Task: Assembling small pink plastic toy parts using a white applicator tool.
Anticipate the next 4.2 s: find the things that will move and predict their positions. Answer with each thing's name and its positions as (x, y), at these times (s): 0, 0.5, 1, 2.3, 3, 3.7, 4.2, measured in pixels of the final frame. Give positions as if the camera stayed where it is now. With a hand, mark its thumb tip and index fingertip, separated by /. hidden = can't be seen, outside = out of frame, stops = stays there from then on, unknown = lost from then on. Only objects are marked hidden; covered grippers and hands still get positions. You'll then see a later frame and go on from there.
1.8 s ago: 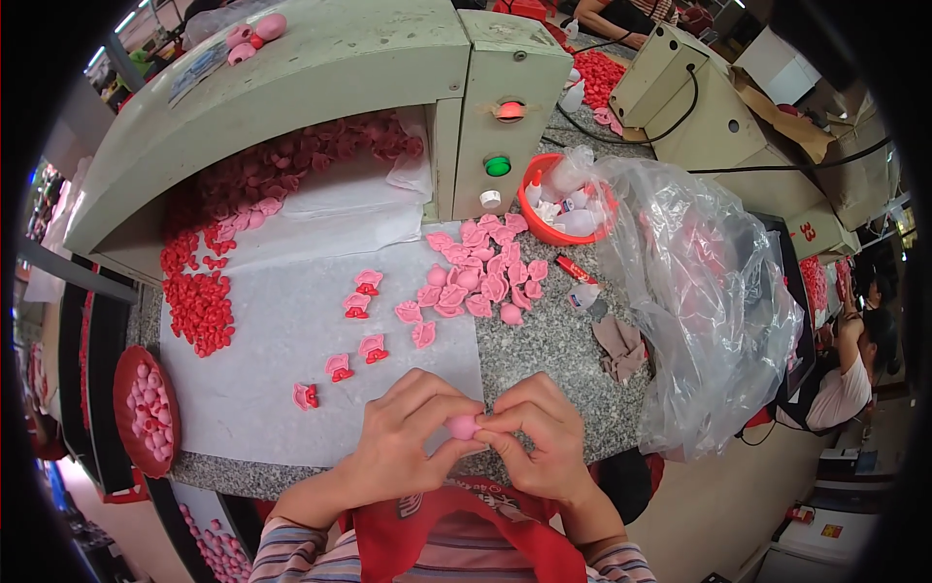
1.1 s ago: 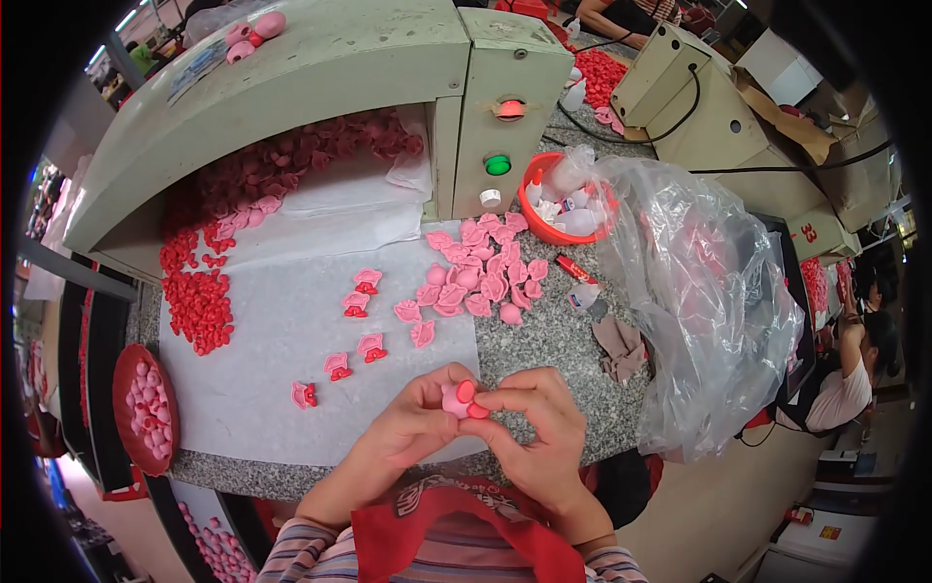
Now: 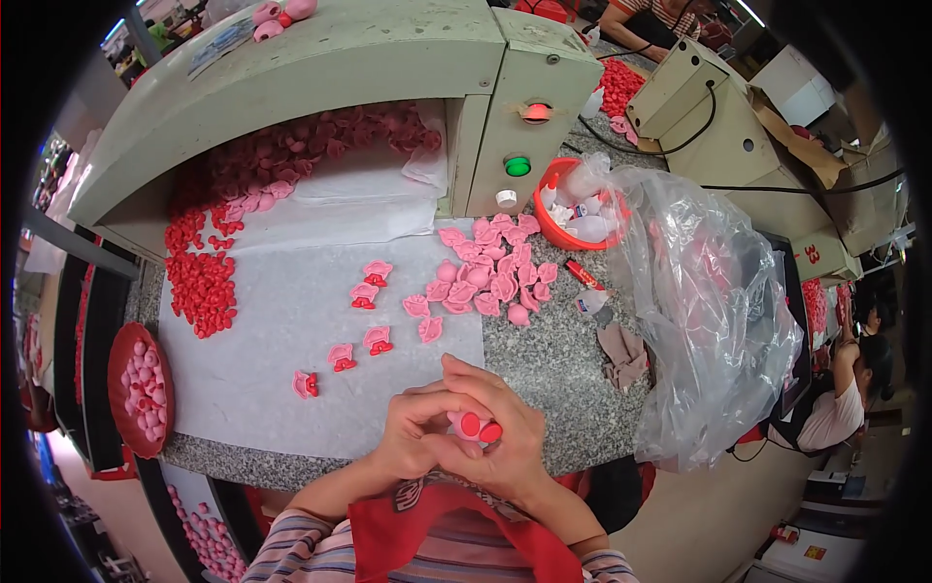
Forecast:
round pink toy figure with red feet: (473, 427) (454, 414) (439, 406) (466, 420) (453, 398) (455, 380) (472, 394)
left hand: (471, 450)/(486, 417) (457, 425)/(465, 409) (432, 423)/(445, 406) (473, 448)/(472, 418) (445, 418)/(458, 401) (427, 373)/(462, 363) (449, 394)/(474, 382)
right hand: (428, 433)/(453, 376) (415, 428)/(451, 375) (454, 423)/(474, 417) (474, 429)/(497, 426) (469, 415)/(487, 416) (474, 411)/(485, 406) (490, 422)/(506, 376)

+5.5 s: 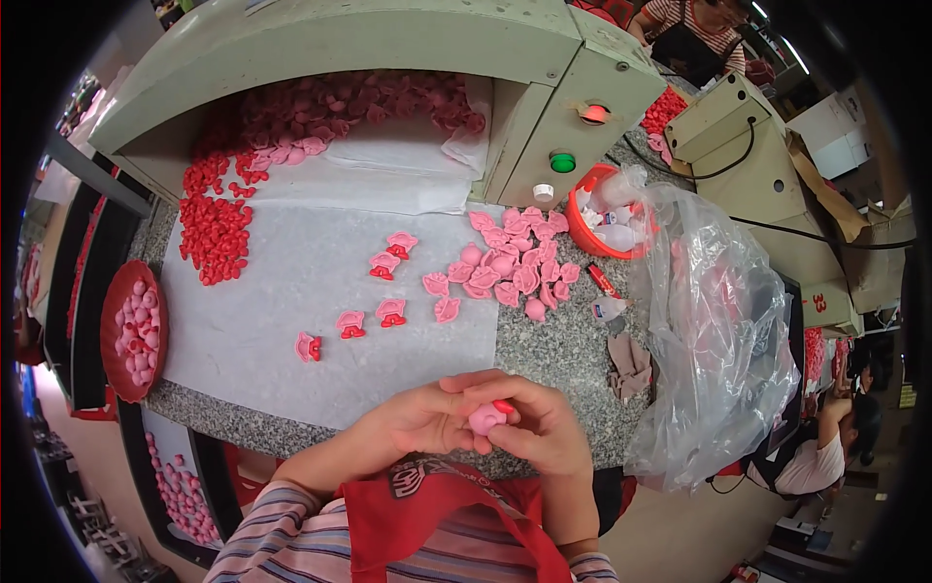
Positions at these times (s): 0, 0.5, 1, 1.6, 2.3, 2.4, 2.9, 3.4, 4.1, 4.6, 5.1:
round pink toy figure with red feet: (489, 417) (496, 413) (499, 420) (487, 410) (440, 364) (439, 368) (445, 383) (447, 381) (452, 392) (461, 380) (453, 386)
left hand: (462, 387)/(501, 403) (467, 375)/(507, 395) (476, 387)/(509, 398) (484, 432)/(493, 387) (439, 380)/(439, 342) (449, 391)/(437, 345) (423, 386)/(435, 355) (430, 381)/(442, 355) (439, 399)/(449, 359) (461, 397)/(447, 343) (444, 410)/(445, 377)
right hand: (490, 430)/(471, 394) (499, 417)/(489, 409) (505, 431)/(489, 402) (459, 456)/(489, 371) (453, 397)/(468, 340) (452, 407)/(459, 349) (461, 398)/(460, 343) (458, 396)/(454, 349) (464, 406)/(460, 367) (481, 386)/(466, 357) (465, 399)/(464, 363)

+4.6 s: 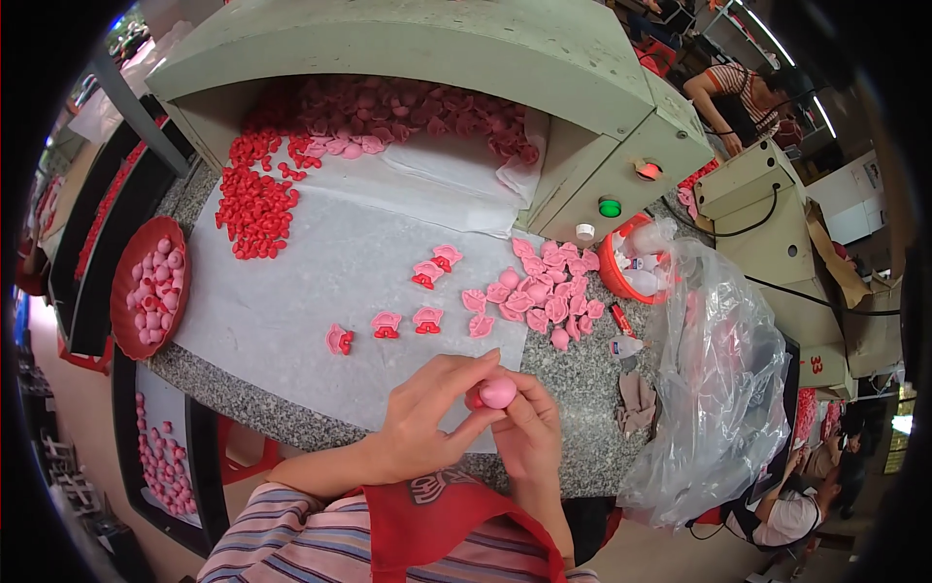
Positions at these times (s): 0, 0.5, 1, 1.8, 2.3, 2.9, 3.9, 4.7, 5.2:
round pink toy figure with red feet: (495, 392) (486, 397) (473, 396) hidden hidden hidden hidden hidden hidden
pink toy half shell with red feet: (386, 325) (386, 325) (386, 325) (386, 325) (442, 351) (516, 393) stops
white glue applicator bottle: (625, 347) (625, 347) (625, 347) (625, 347) (625, 347) (586, 439) (552, 472) stops
left hand: (493, 408)/(495, 355) (474, 418)/(484, 386) (474, 419)/(475, 372) (363, 299)/(359, 285) (431, 334)/(437, 337) (497, 374)/(523, 364) (488, 388)/(510, 363) stops
right hand: (510, 400)/(500, 372) (494, 410)/(498, 377) (482, 408)/(490, 384) (481, 397)/(475, 390) (618, 364)/(643, 362) (576, 447)/(594, 422) (531, 472)/(551, 450) (535, 472)/(555, 454) (534, 474)/(555, 458)

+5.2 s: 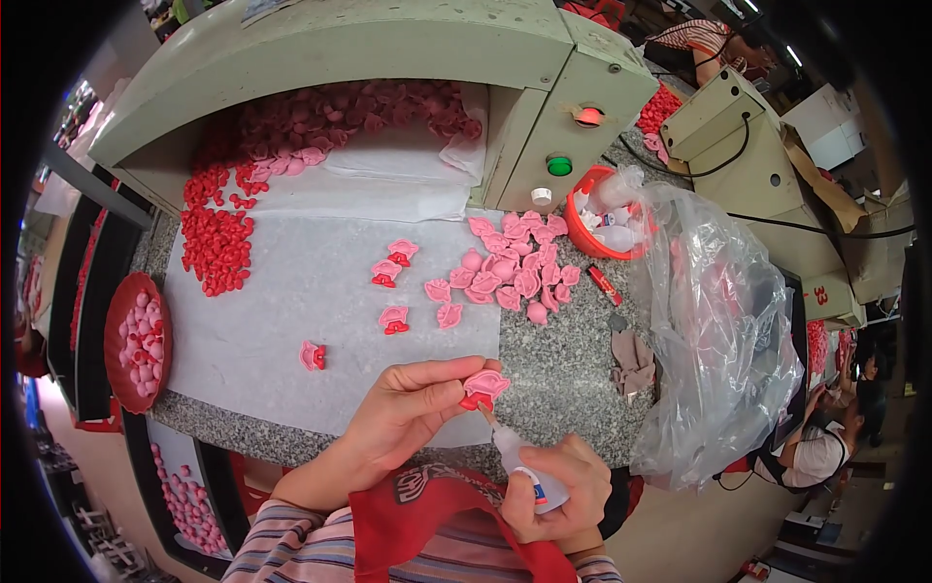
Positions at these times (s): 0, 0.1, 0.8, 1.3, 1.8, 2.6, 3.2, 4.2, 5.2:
pink toy half shell with red feet: (484, 388) (483, 389) (480, 393) (473, 391) (466, 388) (458, 383) hidden hidden (460, 377)
white glue applicator bottle: (530, 472) (528, 472) (533, 467) (546, 459) (551, 458) (552, 454) (546, 459) (539, 468) (525, 471)
right hand: (515, 466)/(530, 449) (514, 467)/(528, 448) (516, 464)/(532, 443) (528, 458)/(548, 436) (534, 453)/(552, 434) (536, 456)/(553, 434) (528, 458)/(545, 436) (523, 467)/(538, 443) (506, 470)/(522, 444)

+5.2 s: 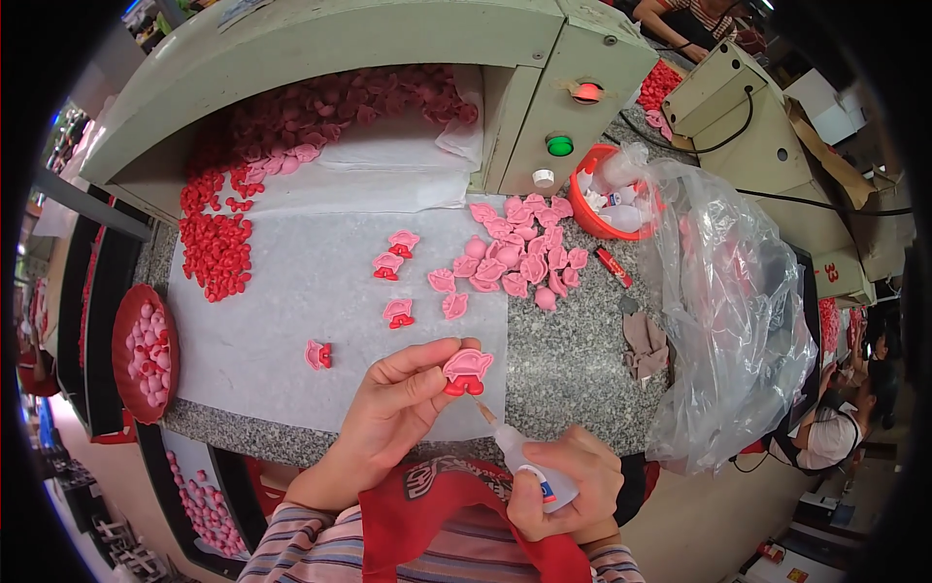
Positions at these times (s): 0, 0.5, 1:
right hand: (517, 466)/(533, 440) (509, 468)/(528, 441) (539, 448)/(560, 412)

